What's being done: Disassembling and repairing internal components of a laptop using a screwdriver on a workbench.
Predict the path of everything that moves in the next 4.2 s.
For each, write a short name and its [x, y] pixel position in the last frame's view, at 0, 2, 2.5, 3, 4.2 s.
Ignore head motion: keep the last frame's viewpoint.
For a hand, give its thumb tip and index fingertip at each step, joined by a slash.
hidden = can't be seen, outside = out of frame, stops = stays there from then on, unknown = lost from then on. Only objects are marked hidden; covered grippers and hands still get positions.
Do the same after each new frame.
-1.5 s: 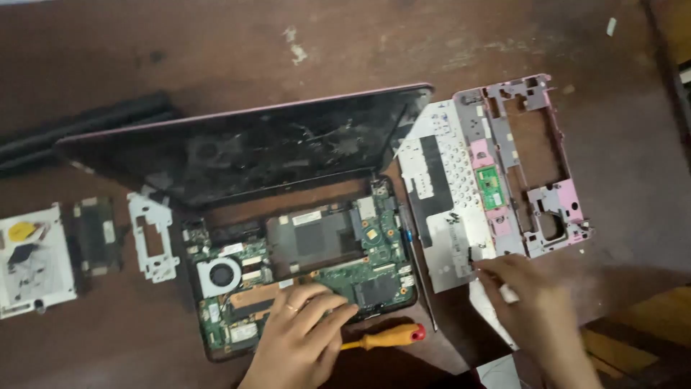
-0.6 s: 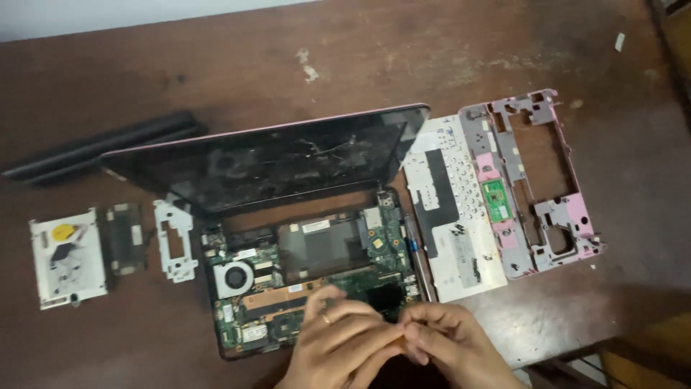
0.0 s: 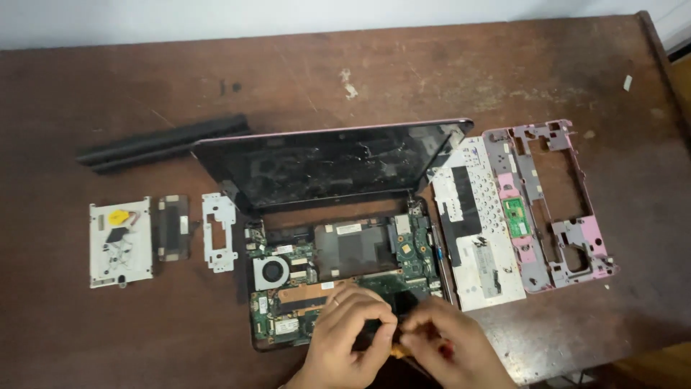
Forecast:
yellow screwdriver with red cap: [402, 350] [447, 352] [519, 347] [478, 358] [433, 349]
small black screw: hidden [365, 338] [405, 316] [407, 322] hidden
left hand: [391, 318]/[394, 322] [360, 330]/[361, 328] [396, 333]/[392, 302] [394, 336]/[405, 315] [419, 368]/[422, 311]
right hand: [403, 337]/[405, 336] [474, 337]/[442, 341] [533, 342]/[517, 299] [481, 363]/[456, 341] [411, 363]/[473, 368]

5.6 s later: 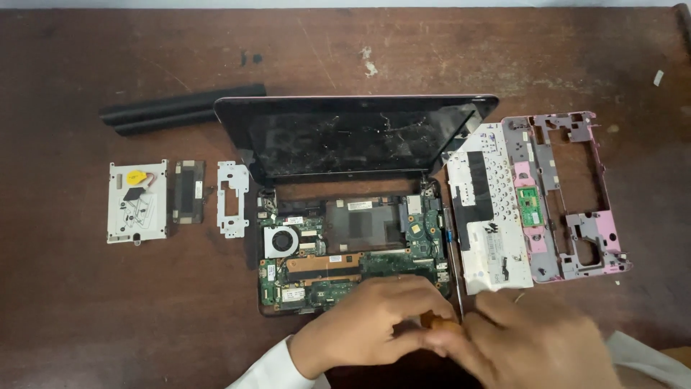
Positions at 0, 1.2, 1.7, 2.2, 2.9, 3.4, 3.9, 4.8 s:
yellow screwdriver with red cap: [434, 321] hidden [426, 319] [426, 328] [420, 337] [509, 321] [455, 330] [421, 350]
left hand: [446, 336]/[449, 323] [424, 314]/[441, 324] [393, 314]/[423, 290] [395, 308]/[416, 299] [392, 303]/[416, 297] [392, 301]/[420, 298] [407, 303]/[406, 300] [414, 299]/[408, 297]
right hand: [437, 327]/[493, 355] outside/[419, 342] [430, 324]/[447, 330] [427, 343]/[421, 340] [416, 357]/[422, 360] [486, 329]/[546, 303] [461, 311]/[480, 302] [453, 321]/[470, 310]

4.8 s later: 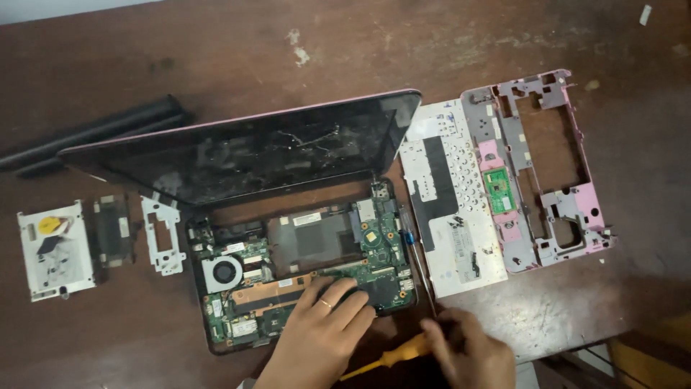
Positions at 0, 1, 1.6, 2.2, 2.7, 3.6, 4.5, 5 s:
yellow screwdriver with red cap: [402, 353] [377, 368] stops
small black screw: hidden [472, 266] [487, 271] hidden hidden [232, 358] [255, 349] [249, 352]
left hand: [373, 320]/[367, 318] [366, 332]/[374, 317] [201, 338]/[213, 322] [217, 363]/[226, 349] [215, 357]/[226, 357] [214, 383]/[211, 378] [229, 363]/[221, 370] [229, 369]/[215, 375]
right hand: [425, 328]/[443, 314] [477, 278]/[482, 269] [490, 286]/[492, 287] [279, 354]/[275, 354] [277, 349]/[274, 351] [251, 358]/[251, 342] [259, 355]/[255, 349] [258, 360]/[247, 348]

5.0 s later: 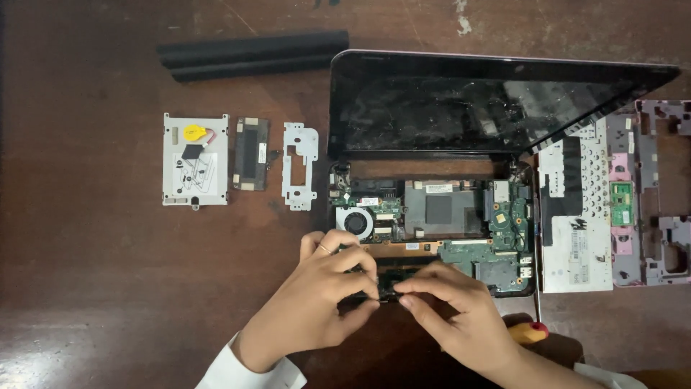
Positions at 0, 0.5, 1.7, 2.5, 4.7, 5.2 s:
left hand: [379, 303]/[370, 305] [397, 305]/[379, 308] [356, 291]/[369, 303] [356, 286]/[371, 301] [457, 285]/[445, 288] [452, 269]/[449, 289]
right hand: [404, 301]/[394, 287] [399, 306]/[390, 295] [390, 296]/[384, 294] [392, 289]/[392, 292] [467, 292]/[458, 295] [460, 304]/[448, 286]

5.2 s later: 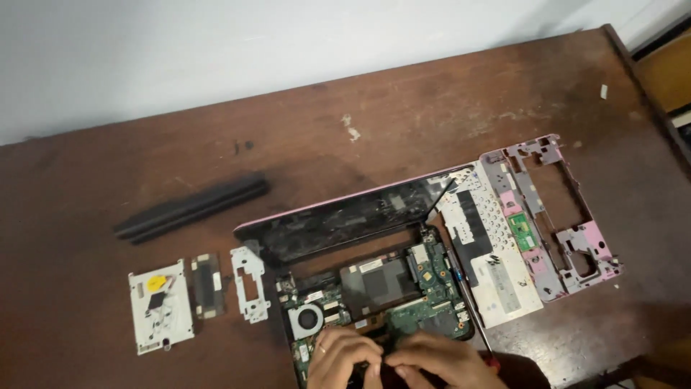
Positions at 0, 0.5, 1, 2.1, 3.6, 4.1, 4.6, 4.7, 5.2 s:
yellow screwdriver with red cap: [468, 361] [455, 354] [441, 346] [433, 333] [406, 312] [430, 298] stops
small black screw: hidden hidden [355, 329] [337, 334] hidden hidden hidden hidden [414, 362]
left hand: [373, 346]/[382, 362] [346, 329]/[357, 331] [332, 331]/[345, 329] [331, 327]/[340, 328] unknown
right hand: [400, 369]/[384, 356] [461, 380]/[455, 358] [461, 374]/[448, 336] [444, 332]/[440, 324] [422, 295]/[417, 295] [433, 276]/[437, 243] [437, 277]/[438, 245] [440, 276]/[438, 242] [441, 272]/[439, 242]

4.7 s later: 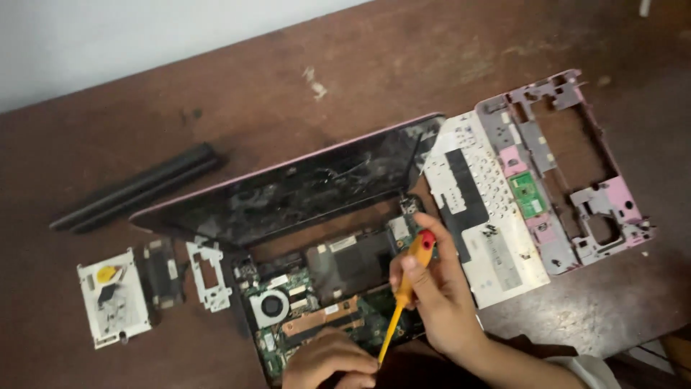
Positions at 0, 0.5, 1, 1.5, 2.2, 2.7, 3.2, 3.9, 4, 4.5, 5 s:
yellow screwdriver with red cap: [408, 281] [409, 281] [420, 276] [414, 371] outside outside outside outside outside outside outside
left hand: [372, 363]/[380, 362] [371, 361]/[378, 354] [280, 328]/[285, 310] [262, 337]/[300, 322] [271, 338]/[288, 339] [291, 357]/[309, 363] [296, 363]/[315, 372] outside outside outside outside
right hand: [410, 259]/[411, 218] [413, 254]/[414, 217] [425, 251]/[434, 214] [403, 376]/[403, 353] outside/[378, 375] outside/[366, 384] outside outside outside outside outside

